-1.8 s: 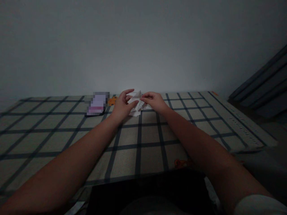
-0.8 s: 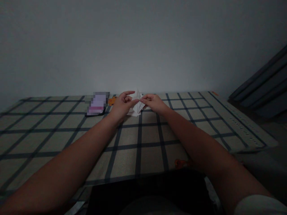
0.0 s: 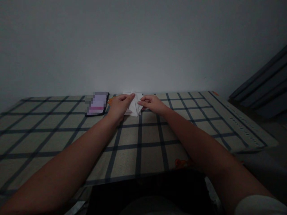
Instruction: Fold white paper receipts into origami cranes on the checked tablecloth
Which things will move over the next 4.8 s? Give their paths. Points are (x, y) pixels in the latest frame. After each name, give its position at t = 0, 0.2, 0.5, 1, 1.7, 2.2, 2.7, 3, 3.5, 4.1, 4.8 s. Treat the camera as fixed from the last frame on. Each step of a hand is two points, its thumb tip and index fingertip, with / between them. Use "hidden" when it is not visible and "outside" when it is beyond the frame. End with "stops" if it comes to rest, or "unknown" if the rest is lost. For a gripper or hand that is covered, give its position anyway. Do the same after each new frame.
folded white paper receipt: (135, 103) (136, 104) (137, 103) (141, 97) (136, 99) (136, 99) (137, 100) (137, 100) (139, 102) (138, 102) (139, 105)
left hand: (135, 95)/(135, 101) (136, 97)/(134, 98) (135, 95)/(132, 96) (142, 101)/(140, 97) (135, 99)/(136, 98) (136, 99)/(137, 97) (136, 100)/(137, 97) (137, 101)/(138, 98) (135, 97)/(139, 98) (142, 103)/(142, 98) (142, 103)/(142, 103)
right hand: (138, 103)/(140, 104) (138, 105)/(142, 106) (139, 104)/(141, 101) (140, 99)/(143, 99) (140, 103)/(137, 98) (139, 107)/(136, 101) (139, 110)/(136, 102) (139, 106)/(137, 104) (141, 101)/(140, 101) (142, 104)/(137, 102) (141, 103)/(136, 102)

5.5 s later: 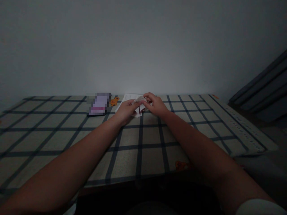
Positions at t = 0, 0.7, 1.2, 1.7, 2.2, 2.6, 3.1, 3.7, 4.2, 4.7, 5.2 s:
folded white paper receipt: (140, 104) (137, 103) (138, 102) (140, 102) (139, 102) (139, 103) (139, 103) (139, 103) (137, 99) stops
left hand: (143, 102)/(143, 104) (140, 101)/(139, 101) (141, 101)/(141, 106) (143, 105)/(145, 100) (143, 107)/(142, 96) (142, 107)/(140, 96) (143, 107)/(140, 94) (143, 106)/(139, 94) (140, 102)/(134, 91) stops
right hand: (142, 102)/(141, 99) (142, 102)/(141, 101) (141, 104)/(142, 101) (141, 104)/(142, 102) (140, 103)/(142, 102) (141, 103)/(141, 102) (141, 102)/(142, 101) (141, 101)/(143, 98) (140, 103)/(143, 108) stops

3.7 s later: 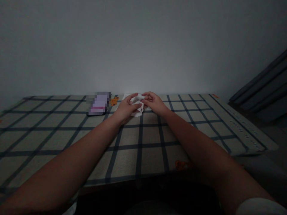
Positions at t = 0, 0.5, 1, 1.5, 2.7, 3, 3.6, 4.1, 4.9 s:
left hand: (143, 105)/(138, 94) (140, 102)/(134, 91) (140, 101)/(133, 90) (140, 101)/(132, 90) (143, 107)/(142, 100) (140, 99)/(138, 97) (142, 102)/(141, 105) (142, 101)/(138, 106) (140, 99)/(138, 101)
right hand: (141, 101)/(142, 97) (140, 102)/(142, 107) (140, 102)/(142, 107) (139, 105)/(141, 108) (140, 103)/(140, 102) (142, 101)/(143, 104) (140, 103)/(142, 105) stops

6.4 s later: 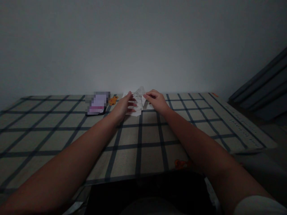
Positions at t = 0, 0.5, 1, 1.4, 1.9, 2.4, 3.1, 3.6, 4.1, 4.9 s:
folded white paper receipt: (139, 97) (138, 102) (139, 100) (141, 98) (140, 100) (139, 100) (140, 100) (140, 100) (142, 104) (142, 105)
left hand: (132, 92)/(138, 98) (140, 99)/(139, 103) (139, 97)/(141, 101) (138, 97)/(142, 99) (140, 98)/(141, 101) (140, 99)/(139, 101) (140, 98)/(140, 100) (140, 99)/(139, 101) (142, 103)/(140, 104) (142, 102)/(141, 104)

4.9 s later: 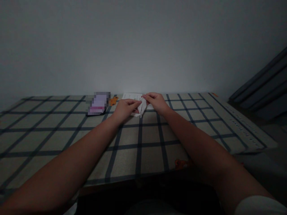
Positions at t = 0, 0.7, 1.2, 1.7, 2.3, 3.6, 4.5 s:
folded white paper receipt: (142, 106) (139, 102) (141, 100) (141, 100) (141, 100) (139, 100) (138, 103)
left hand: (142, 102)/(141, 105) (139, 98)/(139, 100) (141, 101)/(139, 95) (142, 103)/(138, 92) (143, 105)/(139, 92) (139, 101)/(135, 92) (139, 101)/(136, 93)
right hand: (142, 96)/(143, 100) (139, 100)/(141, 100) (141, 99)/(143, 99) (141, 98)/(146, 100) (141, 97)/(146, 99) (142, 99)/(141, 95) (139, 102)/(142, 105)

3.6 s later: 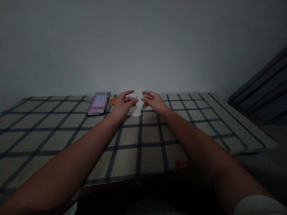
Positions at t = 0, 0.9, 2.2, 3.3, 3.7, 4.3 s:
folded white paper receipt: (139, 100) (138, 103) (139, 102) (137, 102) (135, 105) (137, 106)
left hand: (139, 101)/(134, 92) (139, 101)/(136, 93) (140, 99)/(139, 102) (137, 101)/(135, 103) (138, 102)/(138, 102) (140, 103)/(139, 105)
right hand: (141, 100)/(141, 96) (139, 102)/(142, 105) (140, 102)/(143, 104) (141, 100)/(143, 100) (140, 105)/(137, 101) (141, 105)/(139, 104)

